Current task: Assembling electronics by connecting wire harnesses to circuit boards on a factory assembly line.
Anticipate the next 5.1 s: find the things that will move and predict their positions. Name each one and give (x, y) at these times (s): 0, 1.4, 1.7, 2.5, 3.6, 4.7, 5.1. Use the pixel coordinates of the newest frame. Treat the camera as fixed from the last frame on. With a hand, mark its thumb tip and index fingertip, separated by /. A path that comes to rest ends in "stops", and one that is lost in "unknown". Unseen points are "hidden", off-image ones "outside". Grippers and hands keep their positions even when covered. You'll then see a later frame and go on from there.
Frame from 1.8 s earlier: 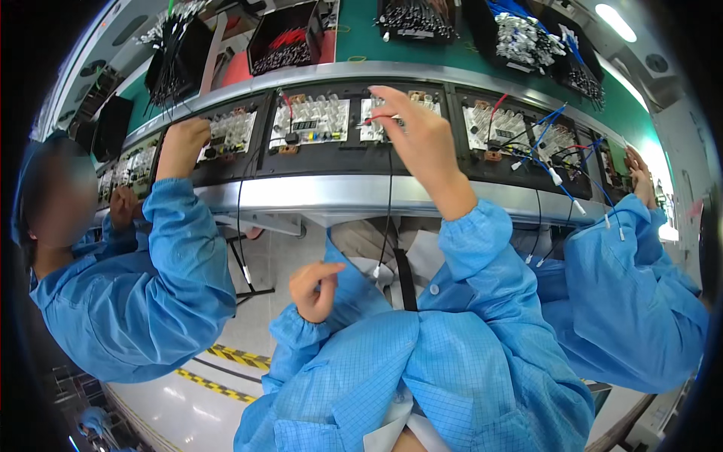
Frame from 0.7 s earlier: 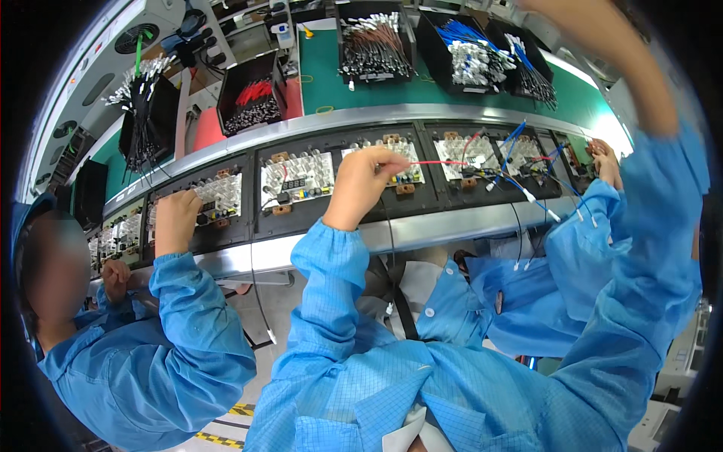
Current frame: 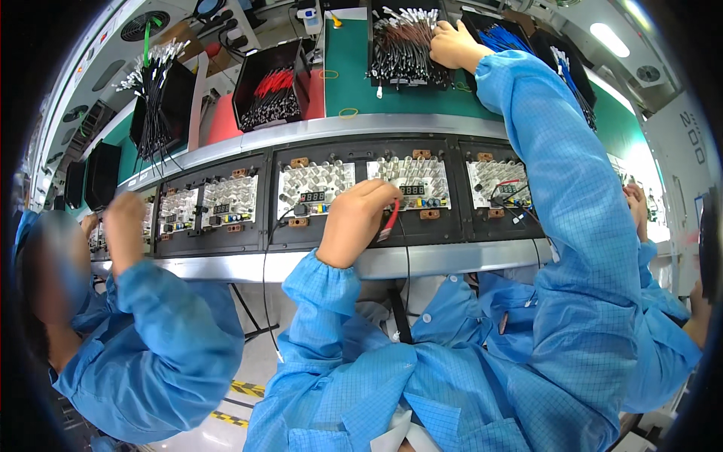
red wire with ring terminal: (391, 220) (450, 203) stops
brown wire with white connector: hidden hidden hidden (256, 294) (248, 249) (263, 224) (263, 224)
brown wire with white connector: hidden hidden hidden (481, 242) (501, 260) (432, 212) (423, 245)
left hand: (388, 203)/(396, 197) (354, 221)/(371, 210) (364, 271)/(374, 258) (319, 245)/(314, 235) (290, 209)/(288, 201) (284, 239)/(285, 230) (284, 244)/(288, 234)
right hand: (436, 54)/(441, 48) outside unknown

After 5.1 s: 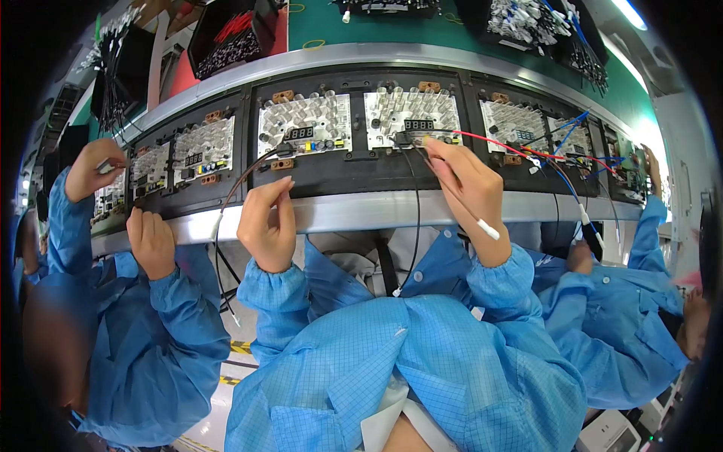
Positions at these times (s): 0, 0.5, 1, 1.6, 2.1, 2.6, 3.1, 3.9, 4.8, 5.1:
red wire with ring terminal: (480, 138) (495, 139) (444, 146) (419, 149) (404, 152) (403, 164) stops
left hand: (282, 191)/(287, 180) (344, 199)/(361, 188) (349, 203)/(363, 193) (404, 144)/(409, 126) (403, 141)/(411, 131) (368, 177)/(381, 145) (316, 199)/(329, 182) (322, 193)/(335, 182) (320, 196)/(335, 184) (313, 197)/(328, 184)
right hand: (443, 160)/(435, 146) (526, 171)/(539, 144) (479, 155)/(475, 146) (410, 170)/(406, 146) unknown

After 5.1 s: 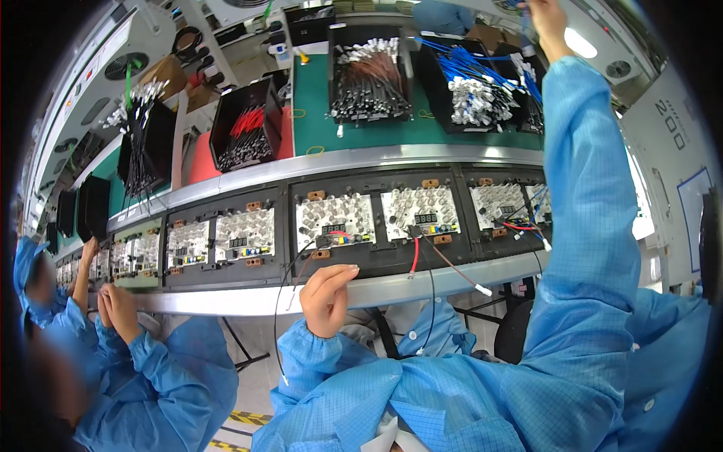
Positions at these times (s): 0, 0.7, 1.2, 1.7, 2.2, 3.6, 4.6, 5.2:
blue two-lead wire: (522, 7) (548, 174) (372, 374) (376, 354) (348, 307) (327, 270) (319, 266) (314, 255)
blue two-lead wire: (525, 10) (534, 265) (396, 378) (417, 356) (561, 327) (458, 232) (442, 223) (446, 228)
left hand: (339, 281)/(353, 270) (394, 301)/(394, 277) (396, 346)/(404, 340) (375, 324)/(385, 317) (347, 275)/(343, 272) (318, 257)/(319, 245) (318, 255)/(320, 242) (317, 247)/(317, 237)
right hand: outside (508, 107)/(531, 91) (380, 380)/(395, 380) (418, 351)/(427, 333) (556, 314)/(552, 299) (454, 218)/(445, 219) (437, 219)/(430, 218) (436, 220)/(430, 222)

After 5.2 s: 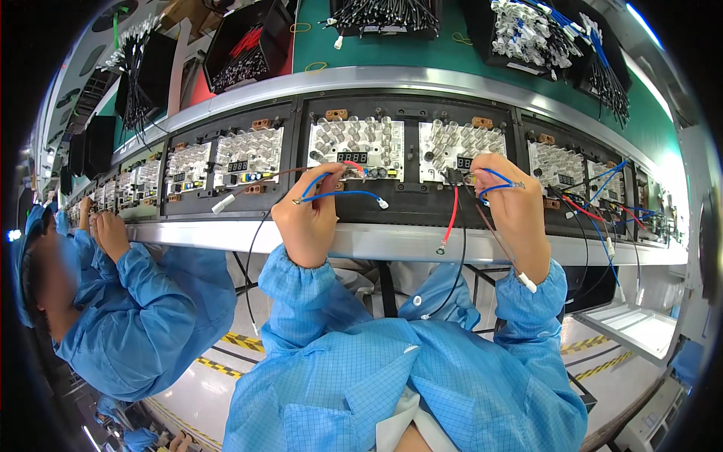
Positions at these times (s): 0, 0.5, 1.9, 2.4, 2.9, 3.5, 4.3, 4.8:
blue two-lead wire: (495, 183) (471, 193) (480, 191) stops
blue-black wire with white connector: hidden hidden (607, 53) (622, 41) (331, 288) (307, 253) (314, 226) (305, 224)
blue-black wire with white connector: hidden hidden (609, 58) (622, 47) (339, 270) (570, 362) (574, 332) (572, 326)
left hand: (332, 180)/(333, 169) (327, 181)/(327, 167) (387, 250)/(407, 249) (389, 254)/(407, 257) (414, 315)/(416, 302) (347, 207)/(338, 196) (351, 188)/(348, 173) (347, 185)/(347, 173)
right hand: (484, 170)/(476, 170) (484, 184)/(477, 158) (616, 56)/(616, 63) unknown

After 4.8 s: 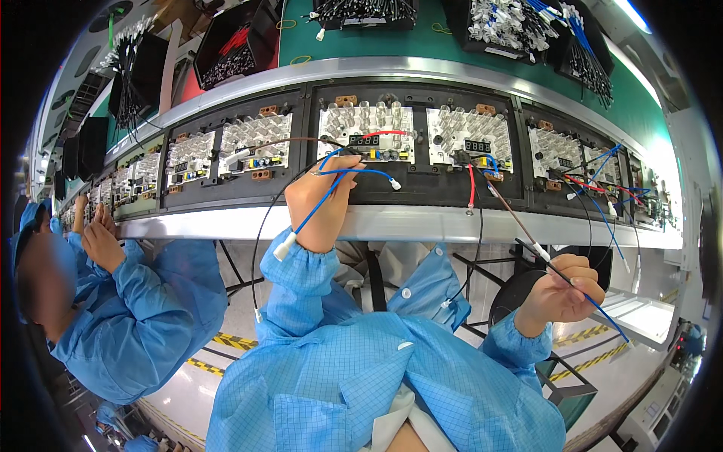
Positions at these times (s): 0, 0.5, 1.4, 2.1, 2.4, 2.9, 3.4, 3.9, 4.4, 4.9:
blue-black wire with white connector: (320, 203) (312, 168) (355, 144) (377, 197) stops
blue-black wire with white connector: (585, 295) (584, 289) (612, 312) (562, 186) (516, 156) (513, 149) (518, 153) (539, 157) (540, 165) hidden
left hand: (355, 170)/(355, 158) (349, 165)/(355, 153) (353, 154)/(366, 144) (347, 205)/(340, 170) (339, 265)/(352, 263) (342, 263)/(355, 256) (340, 253)/(350, 253) (330, 277)/(341, 271) (225, 288)/(229, 283) (163, 30)/(159, 25)
right hand: (580, 298)/(578, 277) (572, 297)/(572, 272) (628, 350)/(621, 324) (555, 179)/(548, 171) (520, 151)/(513, 148) (514, 149)/(509, 144) (518, 151)/(512, 146) (522, 158)/(516, 154) (536, 215)/(547, 206) unknown

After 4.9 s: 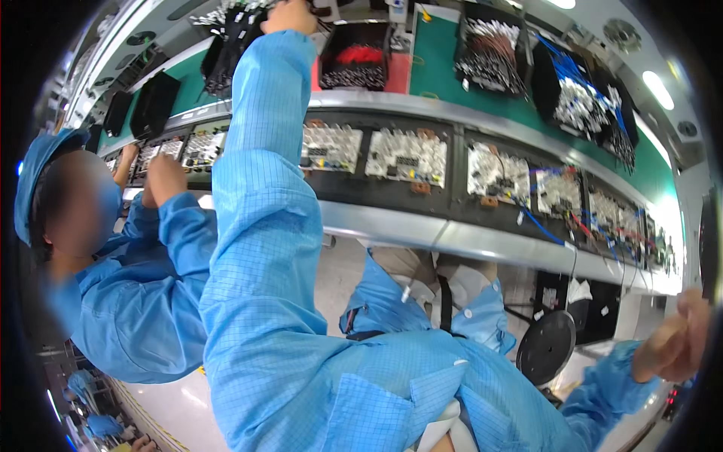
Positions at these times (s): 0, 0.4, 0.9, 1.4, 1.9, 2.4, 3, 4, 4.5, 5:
black wire with white connector: hidden hidden hidden hidden hidden (202, 50) (197, 54) (322, 57) (264, 161) (268, 240)
black wire with white connector: hidden hidden hidden hidden hidden (205, 51) (201, 55) (333, 58) (268, 153) (429, 197)
left hand: (298, 15)/(292, 8) (220, 68)/(211, 68) (218, 67)/(209, 70) (199, 52)/(195, 56) (203, 52)/(201, 53) (194, 39)/(194, 41) (191, 40)/(194, 40) (293, 36)/(297, 11) (342, 159)/(343, 150) (295, 170)/(293, 164)
right hand: (682, 307)/(687, 296) (519, 60)/(507, 45) (451, 63)/(446, 58) (472, 84)/(470, 80) (468, 95)/(466, 88) (470, 102)/(472, 93) (478, 105)/(480, 97) (347, 100)/(355, 101) (329, 165)/(346, 147) (351, 143)/(350, 136)

